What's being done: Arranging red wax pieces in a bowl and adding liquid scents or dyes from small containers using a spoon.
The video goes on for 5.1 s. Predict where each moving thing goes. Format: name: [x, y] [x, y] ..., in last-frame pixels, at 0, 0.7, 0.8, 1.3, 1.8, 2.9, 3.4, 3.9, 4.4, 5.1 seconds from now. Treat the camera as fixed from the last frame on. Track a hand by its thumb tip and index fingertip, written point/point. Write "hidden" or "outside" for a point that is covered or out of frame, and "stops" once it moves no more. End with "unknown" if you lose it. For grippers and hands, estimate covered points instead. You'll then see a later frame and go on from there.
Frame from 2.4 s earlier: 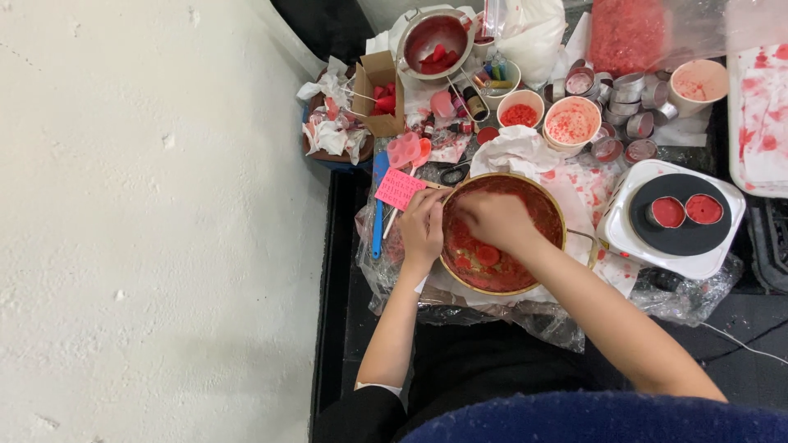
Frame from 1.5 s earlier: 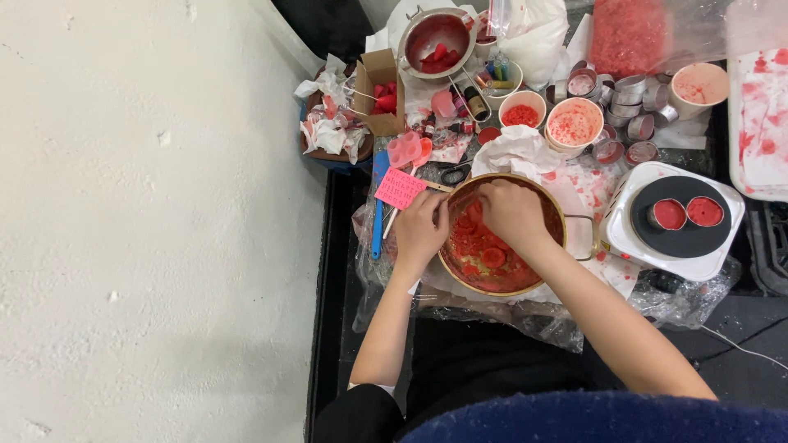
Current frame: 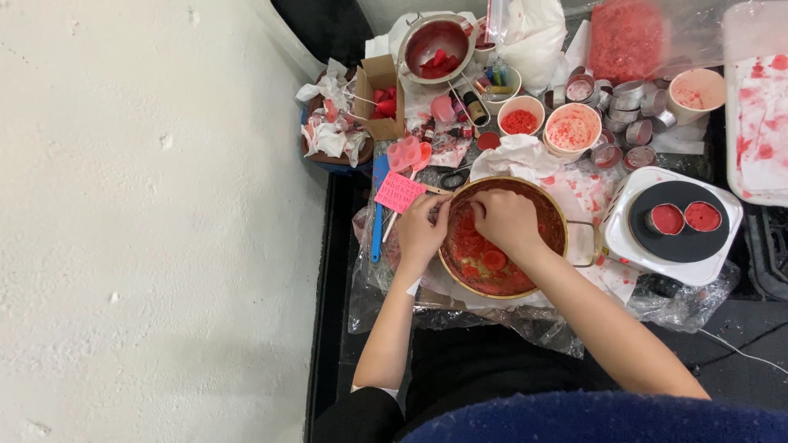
left hand: [447, 203]/[448, 196] [448, 203]/[450, 197] [449, 203]/[450, 196] [448, 204]/[449, 198] [448, 204]/[449, 198] [480, 243]/[481, 225] [479, 242]/[460, 245] [479, 243]/[478, 231] [478, 253]/[492, 230] [525, 256]/[522, 252]
right hand: [476, 206]/[477, 203] [472, 209]/[472, 207] [474, 205]/[477, 205] [469, 213]/[468, 210] [470, 212]/[470, 210] [489, 239]/[490, 229] [527, 247]/[527, 238] [506, 251]/[516, 241] [511, 257]/[512, 234] [567, 251]/[553, 247]

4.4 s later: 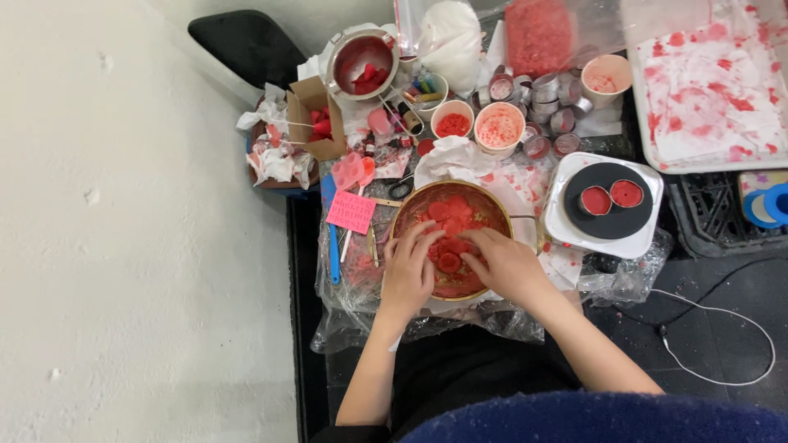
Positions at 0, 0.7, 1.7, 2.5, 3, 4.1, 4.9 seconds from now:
red-handled needle pick: hidden [499, 244] [646, 215] [642, 212] [635, 206] [673, 204] [673, 201]
left hand: [430, 259]/[440, 235] [475, 255]/[472, 252] [406, 236]/[402, 225] [402, 242]/[409, 238] stops
right hand: [465, 257]/[462, 235] [515, 244]/[502, 241] [656, 214]/[647, 213] [646, 208]/[636, 211] [635, 206]/[629, 205] [689, 200]/[674, 206] [687, 197]/[676, 205]

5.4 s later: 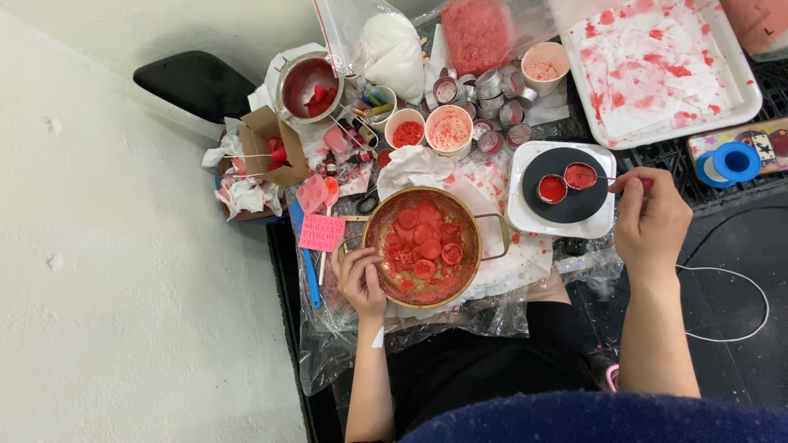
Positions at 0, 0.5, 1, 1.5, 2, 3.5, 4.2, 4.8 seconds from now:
red-handled needle pick: [624, 181] [623, 183] [624, 180] [622, 185] [632, 185] [426, 255] [418, 229] [379, 202]
left hand: [371, 260]/[381, 258] [371, 261]/[381, 258] [372, 261]/[380, 258] [371, 261]/[380, 258] [372, 260]/[381, 258] [376, 268]/[370, 262] [416, 226]/[429, 220] [383, 199]/[398, 190]
right hand: [634, 176]/[625, 184] [638, 179]/[627, 187] [638, 178]/[629, 183] [632, 180]/[622, 189] [642, 183]/[632, 187] [438, 264]/[431, 252] [449, 259]/[445, 256] [514, 247]/[508, 232]

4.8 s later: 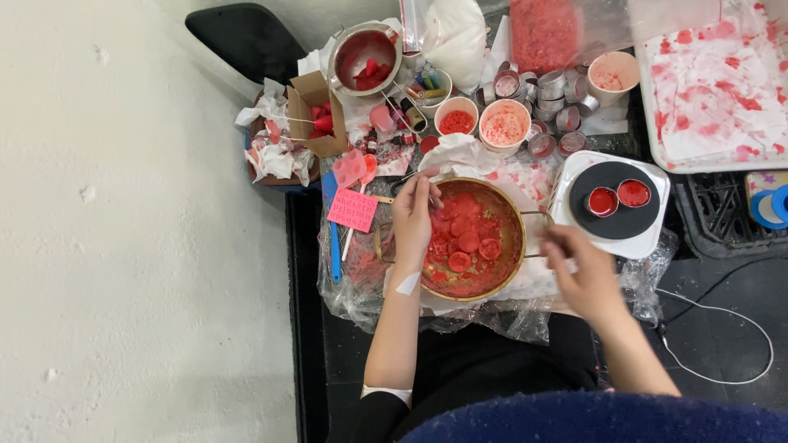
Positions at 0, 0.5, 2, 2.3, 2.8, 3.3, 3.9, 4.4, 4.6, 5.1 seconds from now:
small metal tealight tin: [633, 193] [633, 193] [633, 193] [634, 192] [637, 192] [555, 195] [437, 224] [441, 204] [446, 204] [449, 203]
red-handled needle pick: [419, 181] [437, 182] [368, 227] [368, 229] [368, 228] hidden hidden hidden hidden hidden
metal tweezers: hidden [447, 261] [653, 207] [654, 206] [659, 206] [582, 208] [464, 229] [466, 216] stops
left hand: [423, 179]/[439, 172] [444, 183]/[453, 176] [379, 220]/[374, 225] [378, 221]/[374, 226] [377, 220]/[374, 226] stops
right hand: [549, 246]/[545, 230] [452, 264]/[440, 265] [655, 208]/[661, 208] [656, 208]/[662, 210] [662, 207]/[669, 209] [587, 208]/[591, 203] [467, 233]/[470, 229] [473, 218]/[471, 227] [478, 219]/[475, 226] [481, 218]/[479, 228]

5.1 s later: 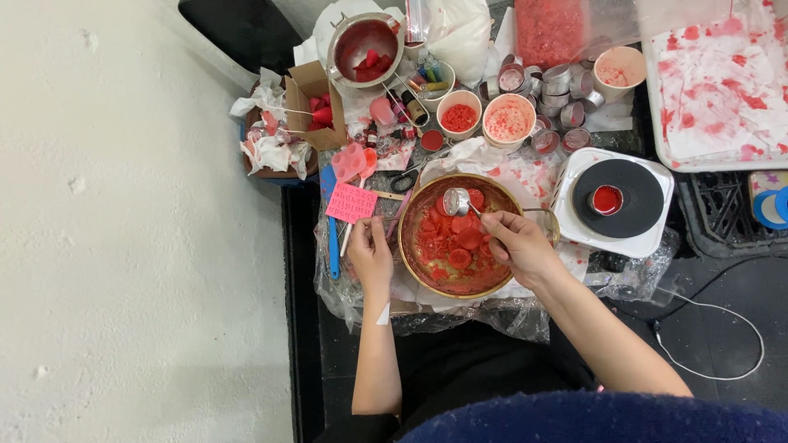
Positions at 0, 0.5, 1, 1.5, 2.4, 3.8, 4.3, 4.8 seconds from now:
small metal tealight tin: [456, 202] [458, 201] [459, 201] [462, 198] [500, 75] stops
metal tweezers: [479, 214] [480, 214] [481, 217] [485, 213] [517, 82] [621, 212] stops
right hand: [488, 217]/[485, 228] [490, 218]/[487, 231] [492, 217]/[488, 231] [497, 214]/[491, 229] [518, 85]/[529, 82] [619, 218]/[632, 211] [619, 215]/[631, 210] [626, 212]/[634, 210]

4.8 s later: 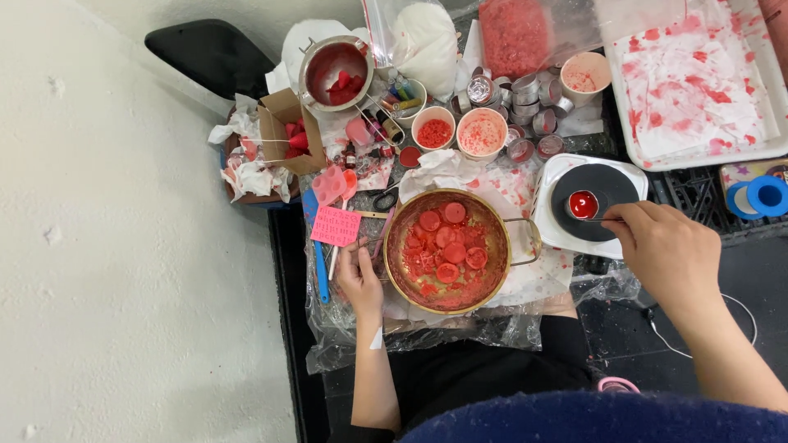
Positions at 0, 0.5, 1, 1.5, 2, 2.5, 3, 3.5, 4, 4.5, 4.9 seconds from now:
small metal tealight tin: [582, 204] [507, 216] [416, 241] [432, 237] [432, 231] [436, 226] [435, 235] [455, 217] [525, 122] hidden hidden
metal tweezers: [603, 220] [524, 228] [437, 247] [452, 244] [451, 242] [456, 238] [455, 244] [472, 230] [540, 130] [494, 166] [457, 196]
left hand: [362, 249]/[364, 241] [360, 250]/[361, 244] [358, 250]/[362, 244] [360, 250]/[362, 241] [360, 251]/[363, 243] [360, 251]/[364, 243] [360, 252]/[363, 245] [361, 251]/[363, 245] [363, 252]/[364, 246] [345, 246]/[342, 238] [414, 199]/[414, 183]
right hand: [606, 220]/[614, 218] [531, 231]/[537, 225] [445, 251]/[449, 246] [462, 244]/[464, 259] [461, 239]/[460, 253] [465, 237]/[465, 255] [466, 244]/[466, 260] [477, 235]/[484, 227] [537, 132]/[556, 135] [533, 137]/[546, 128] [450, 207]/[468, 194]

